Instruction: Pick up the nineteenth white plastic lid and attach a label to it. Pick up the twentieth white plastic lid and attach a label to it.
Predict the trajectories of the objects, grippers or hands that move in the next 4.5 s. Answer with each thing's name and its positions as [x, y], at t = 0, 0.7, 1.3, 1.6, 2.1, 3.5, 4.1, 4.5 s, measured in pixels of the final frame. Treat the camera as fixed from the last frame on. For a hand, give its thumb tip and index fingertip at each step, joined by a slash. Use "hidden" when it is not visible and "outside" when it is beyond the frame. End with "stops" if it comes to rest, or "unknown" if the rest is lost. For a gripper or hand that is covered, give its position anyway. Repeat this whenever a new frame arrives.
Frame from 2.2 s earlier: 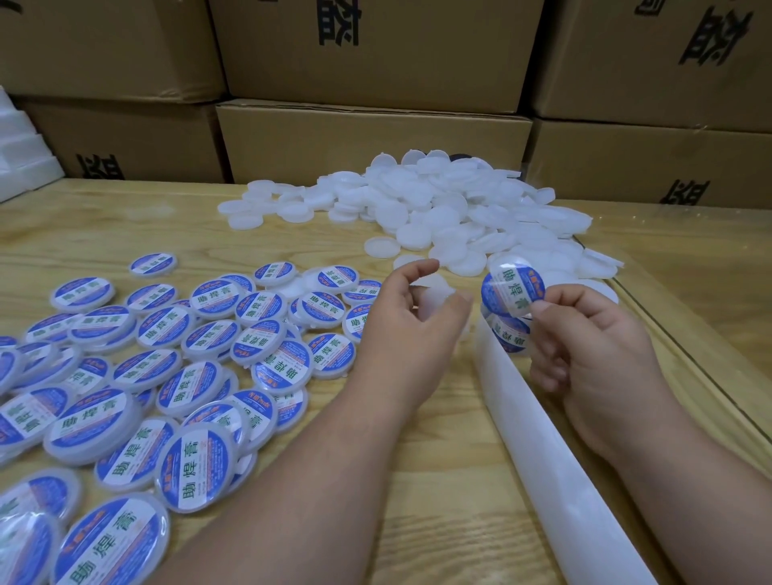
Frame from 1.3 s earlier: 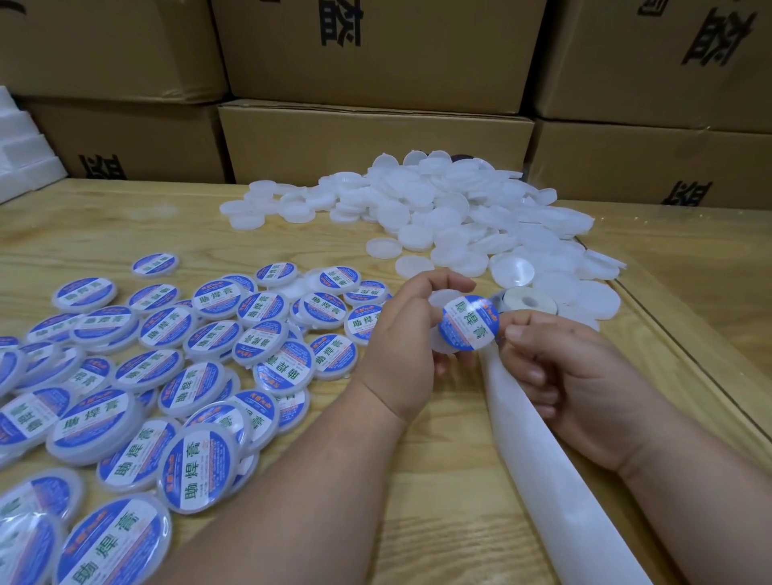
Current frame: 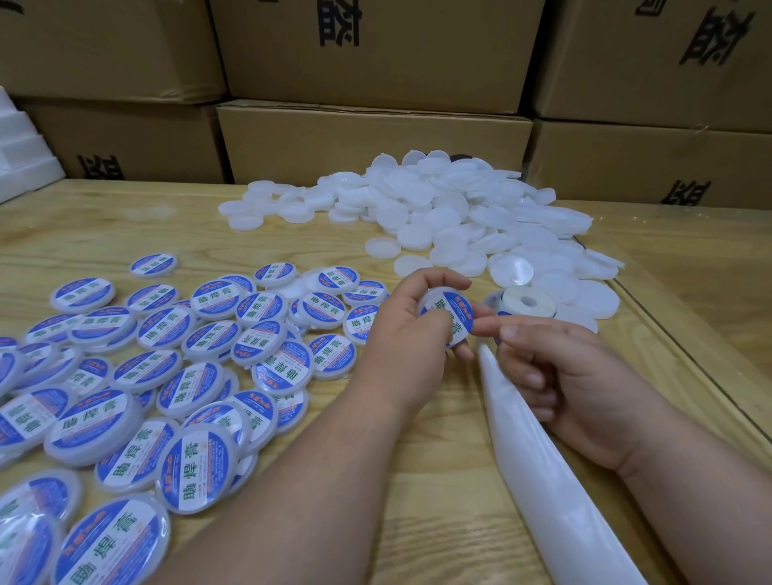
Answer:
white plastic lid: [444, 317] [439, 304] [393, 274] [333, 276] [329, 266] stops
white plastic lid: [427, 286] [427, 286] [427, 286] [427, 286] [427, 286] hidden hidden [467, 371]
white plastic lid: [411, 265] [411, 265] [411, 265] [411, 265] [411, 265] hidden [459, 314] [460, 337]
white plastic lid: [382, 247] [382, 247] [382, 247] [382, 247] [382, 247] [383, 246] [425, 281] [441, 301]
round blue and white label: [448, 317] [440, 304] [393, 274] [334, 273] [329, 264] stops
left hand: [443, 334]/[473, 289] [409, 247]/[467, 280] [431, 263]/[447, 276] [339, 260]/[385, 270] [308, 286]/[358, 270] [474, 270]/[416, 230] [484, 319]/[458, 289] [485, 376]/[441, 334]
right hand: [503, 340]/[466, 338] [507, 337]/[475, 323] [516, 328]/[485, 319] [519, 326]/[489, 317] [520, 323]/[490, 319] [513, 325]/[509, 343] [518, 310]/[533, 361] [505, 314]/[529, 365]

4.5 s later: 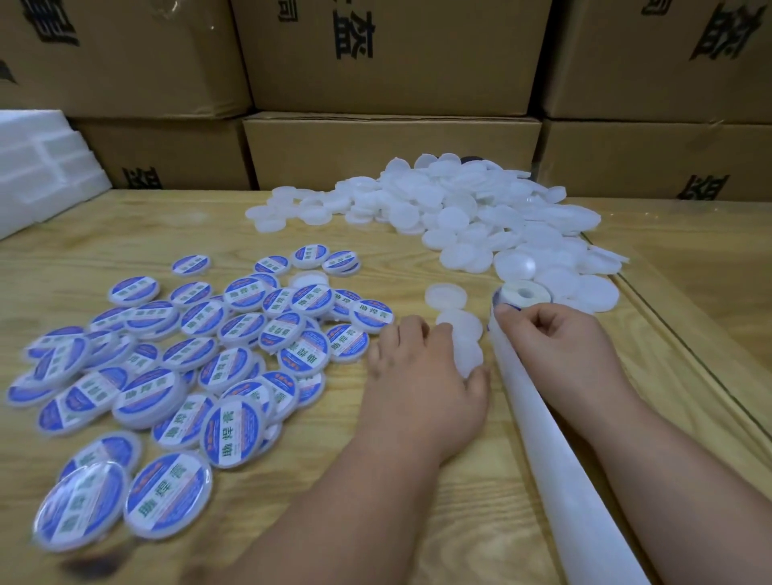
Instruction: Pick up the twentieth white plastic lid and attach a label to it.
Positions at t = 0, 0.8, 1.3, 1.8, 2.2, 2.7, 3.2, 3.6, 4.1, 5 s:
white plastic lid: [464, 356] [445, 318] [448, 324] [450, 327] [412, 307] [415, 308] [421, 320] [438, 312] [446, 315] [443, 309]
label roll with white backing strip: [523, 303] [511, 307] [510, 305] stops
round blue and white label: hidden hidden hidden hidden [450, 317] [465, 306] [473, 292] [469, 309] [451, 316] [445, 307]
left hand: [482, 361]/[444, 324] [467, 314]/[476, 299] [487, 323]/[482, 311] [474, 325]/[485, 313] [429, 313]/[450, 295] [437, 309]/[459, 301] [413, 287]/[434, 271] [425, 283]/[457, 282] [438, 307]/[466, 288] [460, 305]/[460, 276]
right hand: [499, 304]/[520, 350] [484, 357]/[477, 360] [485, 330]/[475, 333] [485, 339]/[479, 325] [517, 343]/[498, 348] [492, 316]/[487, 297] [488, 311]/[495, 318] [496, 321]/[503, 334] [476, 323]/[476, 335] [480, 320]/[468, 332]

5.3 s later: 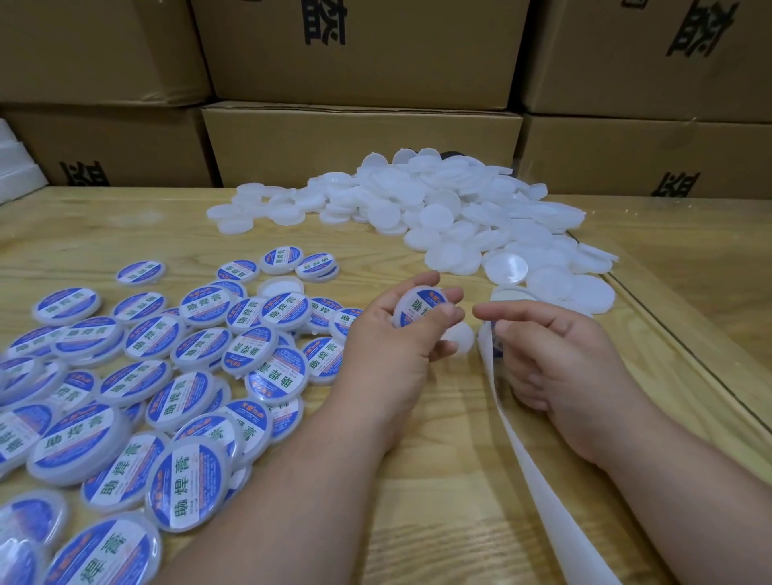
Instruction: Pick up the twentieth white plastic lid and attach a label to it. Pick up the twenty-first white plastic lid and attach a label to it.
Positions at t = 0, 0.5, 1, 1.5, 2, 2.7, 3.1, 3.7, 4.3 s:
white plastic lid: [422, 310] [402, 291] [330, 291] [286, 311] stops
white plastic lid: [456, 338] [456, 338] [456, 338] [459, 345] [462, 351] [426, 314] [455, 341] [484, 369] [449, 330]
label roll with white backing strip: [513, 312] [508, 318] [505, 317] [506, 317] [510, 322] [510, 314] [510, 313] [483, 297] [486, 294]
round blue and white label: [422, 309] [402, 290] [330, 291] [286, 309] stops
left hand: [456, 301]/[439, 275] [411, 273]/[418, 277] [327, 270]/[370, 267] [464, 337]/[491, 299] [467, 351]/[466, 308] [438, 308]/[458, 301] [478, 351]/[483, 321] [506, 380]/[526, 381] [491, 341]/[479, 305]
right hand: [491, 326]/[472, 317] [502, 325]/[487, 326] [510, 324]/[490, 324] [499, 320]/[489, 329] [543, 294]/[530, 344] [484, 353]/[472, 367] [517, 347]/[488, 345] [504, 316]/[497, 350] [491, 355]/[474, 360]

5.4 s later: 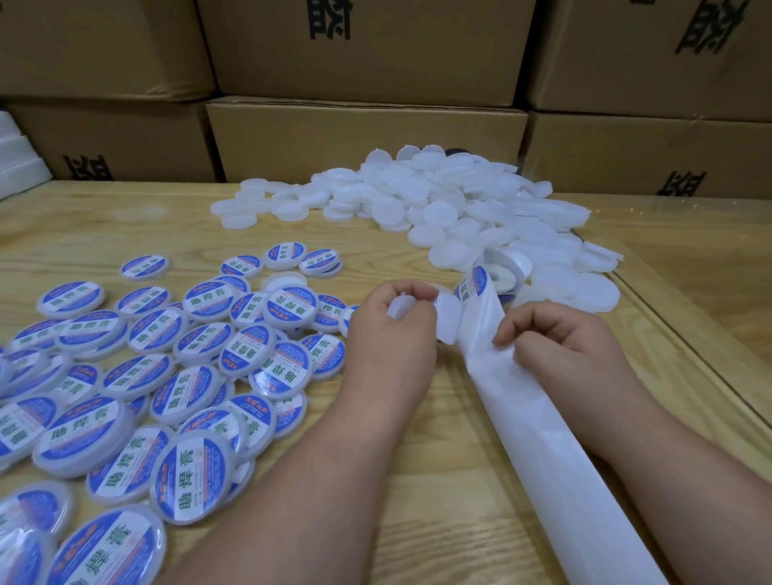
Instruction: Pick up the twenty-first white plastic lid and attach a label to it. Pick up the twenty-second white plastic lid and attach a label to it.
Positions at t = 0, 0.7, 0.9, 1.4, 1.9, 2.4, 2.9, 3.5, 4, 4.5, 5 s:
white plastic lid: [402, 308] [420, 311] [425, 324] [426, 319] [441, 321] [443, 321] [439, 316] [409, 298] [345, 280] [309, 318] [332, 346]
round blue and white label: [448, 317] [478, 311] [499, 286] [457, 330] [447, 329] [449, 327] [441, 317] [411, 300] [348, 281] hidden hidden
left hand: [421, 315]/[443, 298] [444, 314]/[470, 305] [408, 301]/[428, 286] [405, 297]/[450, 291] [427, 308]/[460, 292] [442, 298]/[464, 292] [457, 296]/[466, 287] [442, 277]/[432, 265] [385, 258]/[395, 264] [382, 271]/[366, 260] [459, 350]/[450, 267]
right hand: [526, 352]/[493, 347] [496, 318]/[495, 309] [508, 301]/[511, 302] [535, 340]/[459, 341] [534, 338]/[453, 347] [534, 338]/[451, 343] [525, 333]/[452, 335] [540, 313]/[477, 281] [524, 328]/[504, 308] [503, 317]/[493, 311] [484, 333]/[468, 310]

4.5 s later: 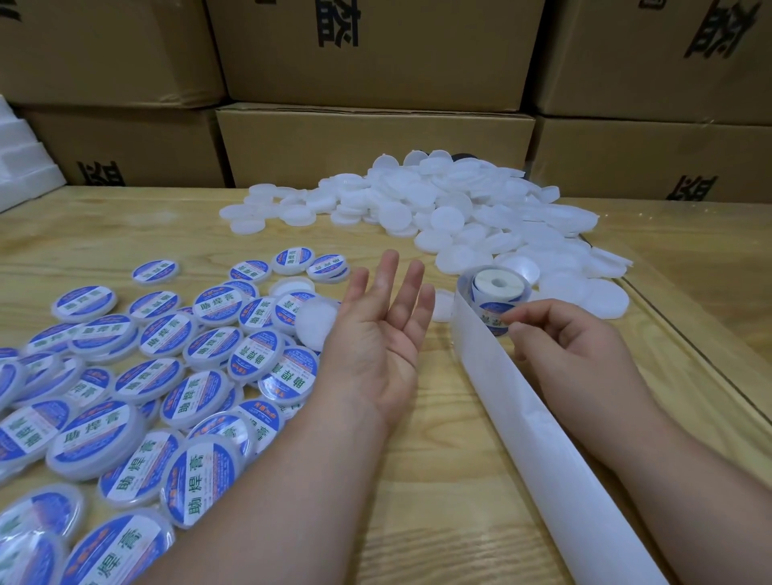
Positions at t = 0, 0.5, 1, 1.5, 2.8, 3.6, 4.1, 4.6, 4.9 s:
white plastic lid: [318, 324] [340, 353] stops
white plastic lid: [440, 305] [440, 305] hidden hidden [453, 332] [407, 312] [428, 320] [434, 309] [445, 323]
round blue and white label: hidden hidden hidden hidden hidden [462, 298] [487, 311] [514, 296] [469, 331]
left hand: [390, 277]/[373, 265] [467, 356]/[458, 273] [467, 352]/[467, 358] [458, 291]/[456, 307] [479, 317]/[487, 310] [431, 306]/[454, 289] [458, 308]/[482, 304] [409, 272]/[445, 273] [432, 309]/[470, 292]
right hand: [511, 324]/[501, 318] [493, 340]/[476, 317] [480, 341]/[489, 355] [538, 364]/[548, 375] [505, 356]/[488, 320] [516, 336]/[511, 332] [502, 315]/[509, 309] [543, 302]/[542, 321] [512, 335]/[476, 339]

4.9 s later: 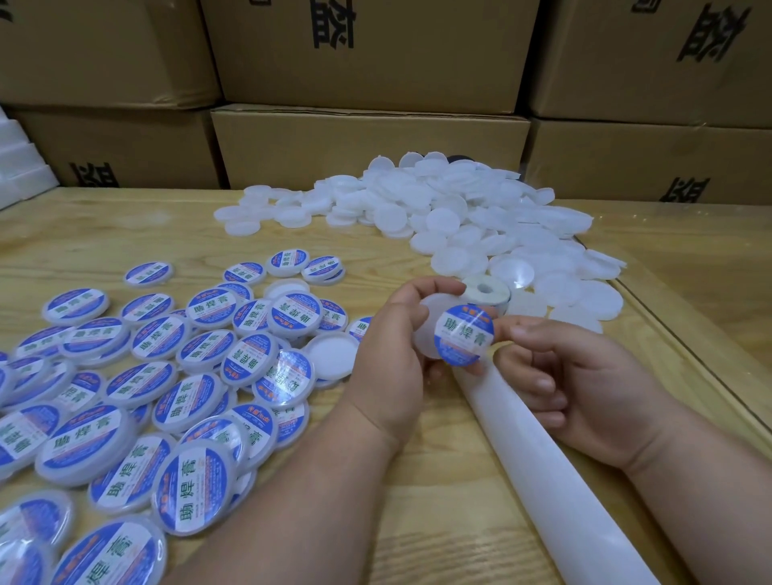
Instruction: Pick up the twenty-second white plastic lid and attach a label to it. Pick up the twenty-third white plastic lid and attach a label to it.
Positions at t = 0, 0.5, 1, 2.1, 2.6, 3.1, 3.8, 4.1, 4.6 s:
white plastic lid: [439, 326] [449, 327] [445, 322] [376, 291] [339, 293] [310, 324] stops
white plastic lid: [575, 322] [575, 322] [575, 322] [570, 325] [554, 335] [516, 303] [412, 300] [421, 314] [441, 326]
round blue and white label: [463, 334] [455, 331] [448, 322] [376, 290] [339, 292] [310, 323] stops
left hand: [426, 312]/[464, 294] [445, 311]/[472, 297] [470, 302]/[469, 290] [352, 263]/[416, 273] [373, 273]/[380, 261] [446, 275]/[452, 279] [429, 300]/[431, 310] [446, 308]/[434, 289] [486, 316]/[471, 287]
right hand: [505, 337]/[470, 342] [503, 344]/[461, 344] [508, 333]/[467, 335] [552, 335]/[550, 313] [534, 341]/[545, 333] [507, 323]/[525, 290] [460, 361]/[476, 378] [492, 358]/[504, 381] [511, 316]/[487, 330]

